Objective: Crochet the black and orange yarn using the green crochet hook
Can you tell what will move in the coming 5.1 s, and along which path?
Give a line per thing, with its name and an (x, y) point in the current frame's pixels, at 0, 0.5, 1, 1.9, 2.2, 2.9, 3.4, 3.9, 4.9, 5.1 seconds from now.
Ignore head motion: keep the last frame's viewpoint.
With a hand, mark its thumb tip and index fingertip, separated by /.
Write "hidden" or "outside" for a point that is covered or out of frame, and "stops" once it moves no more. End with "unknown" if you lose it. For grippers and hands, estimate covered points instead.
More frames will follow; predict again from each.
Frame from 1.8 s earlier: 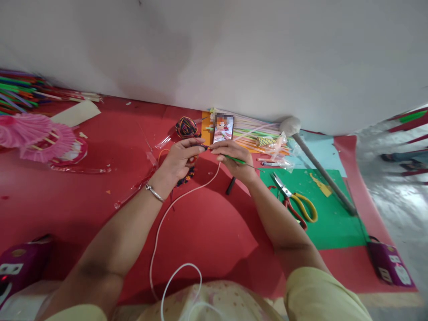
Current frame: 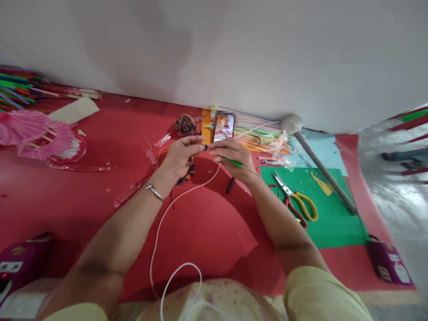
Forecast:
green crochet hook: (235, 163) (237, 153) (235, 160) (238, 152) (240, 151) (239, 153) (238, 153) (233, 159) (227, 167) (227, 166)
left hand: (208, 148)/(204, 140) (207, 146)/(203, 140) (207, 147)/(204, 140) (207, 146)/(202, 140) (206, 145)/(202, 139) (207, 146)/(202, 140) (207, 145)/(203, 140) (208, 146)/(204, 140) (205, 143)/(201, 135) (205, 142)/(200, 130)
right hand: (214, 161)/(208, 156) (220, 152)/(212, 150) (217, 157)/(210, 154) (223, 149)/(215, 151) (225, 147)/(216, 150) (223, 149)/(215, 150) (222, 150)/(214, 150) (218, 156)/(210, 152) (215, 159)/(209, 151) (214, 160)/(208, 152)

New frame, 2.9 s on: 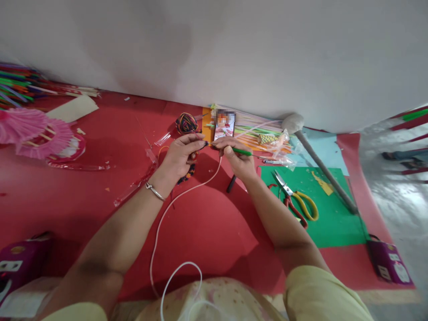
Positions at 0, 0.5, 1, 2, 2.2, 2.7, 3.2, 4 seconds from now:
green crochet hook: (239, 152) (239, 152) (234, 158) (228, 166) (228, 165) (233, 156) (238, 152) (226, 172)
left hand: (207, 144)/(203, 138) (208, 144)/(203, 138) (209, 145)/(204, 139) (206, 141)/(201, 134) (205, 140)/(200, 129) (208, 145)/(202, 128) (209, 144)/(200, 123) (211, 147)/(199, 125)
right hand: (224, 148)/(215, 149) (222, 149)/(214, 149) (218, 155)/(211, 150) (216, 158)/(209, 150) (215, 159)/(209, 151) (219, 153)/(212, 148) (222, 149)/(215, 149) (212, 160)/(206, 154)

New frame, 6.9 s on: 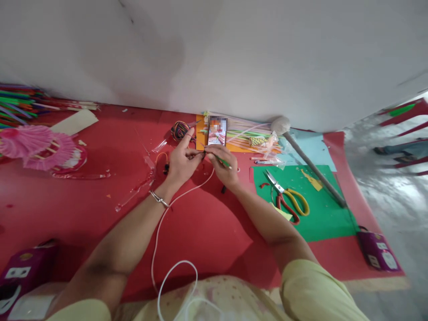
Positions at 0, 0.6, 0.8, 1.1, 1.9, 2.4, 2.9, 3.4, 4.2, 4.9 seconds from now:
green crochet hook: (223, 162) (226, 155) stops
black and orange crocheted yarn strip: (195, 152) (197, 169) (187, 176) stops
left hand: (206, 156)/(194, 130) (205, 160)/(207, 143) (205, 166)/(208, 144) (205, 168)/(208, 146) (206, 170)/(208, 151) (205, 171)/(209, 151) (203, 170)/(207, 151) (204, 170)/(207, 149) stops
right hand: (210, 155)/(205, 151) (214, 152)/(206, 153) (218, 150)/(211, 158) (220, 151)/(215, 158) (215, 156)/(212, 162) (214, 156)/(211, 162) (211, 158)/(210, 163) (214, 154)/(211, 159) stops

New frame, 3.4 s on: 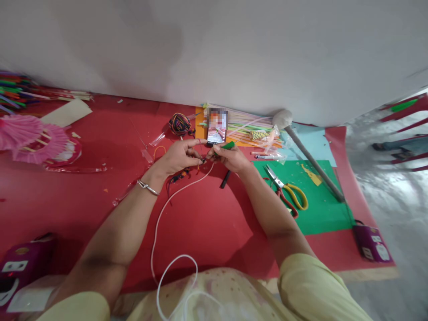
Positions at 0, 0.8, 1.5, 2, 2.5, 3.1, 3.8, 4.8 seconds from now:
green crochet hook: (227, 147) (228, 148) (228, 147) (230, 147) (217, 169) (220, 160) (229, 146) (221, 162)
black and orange crocheted yarn strip: (185, 173) (184, 172) (184, 172) (184, 172) (186, 168) (185, 168) (186, 169) (168, 161)
left hand: (203, 164)/(207, 143) (204, 161)/(206, 139) (205, 162)/(207, 142) (204, 163)/(207, 142) (200, 152)/(197, 133) (199, 156)/(200, 139) (203, 155)/(204, 139) (208, 150)/(202, 130)
right hand: (214, 147)/(211, 153) (217, 149)/(209, 149) (217, 147)/(212, 150) (216, 149)/(211, 155) (203, 160)/(197, 157) (204, 161)/(199, 158) (215, 146)/(209, 151) (206, 154)/(204, 146)

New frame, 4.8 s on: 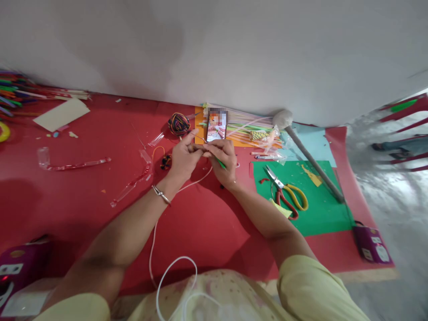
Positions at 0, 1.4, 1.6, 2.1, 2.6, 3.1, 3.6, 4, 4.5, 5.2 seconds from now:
green crochet hook: (221, 163) (234, 151) (233, 152) (230, 159) (231, 158) (225, 165) (265, 203) (330, 218) (303, 191) (342, 183)
black and orange crocheted yarn strip: (167, 161) (188, 169) (188, 169) (189, 166) (190, 165) (168, 163) (184, 194) (207, 230) (200, 202) (208, 197)
left hand: (207, 151)/(201, 130) (207, 150)/(205, 140) (208, 152)/(205, 140) (205, 150)/(203, 139) (206, 149)/(203, 137) (208, 147)/(202, 126) (264, 178)/(253, 146) (307, 187)/(287, 141) (285, 163)/(266, 120) (288, 166)/(283, 134)
right hand: (206, 154)/(203, 146) (217, 154)/(210, 152) (216, 155)/(209, 152) (211, 159)/(206, 153) (212, 158)/(207, 152) (210, 157)/(205, 150) (246, 183)/(243, 172) (301, 199)/(304, 190) (280, 175)/(277, 165) (303, 184)/(293, 165)

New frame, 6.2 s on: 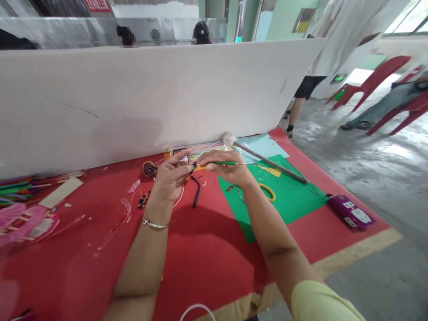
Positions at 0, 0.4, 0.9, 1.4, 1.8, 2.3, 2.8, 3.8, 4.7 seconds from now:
green crochet hook: (227, 163) (228, 161) (227, 165) (229, 158) (228, 157) (218, 162) (218, 161) (226, 158) (216, 160)
right hand: (205, 169)/(200, 167) (208, 167)/(202, 168) (206, 171)/(201, 171) (210, 160)/(204, 165) (209, 160)/(204, 164) (201, 164)/(195, 162) (202, 164)/(195, 159) (209, 164)/(202, 165) (197, 162)/(194, 163)

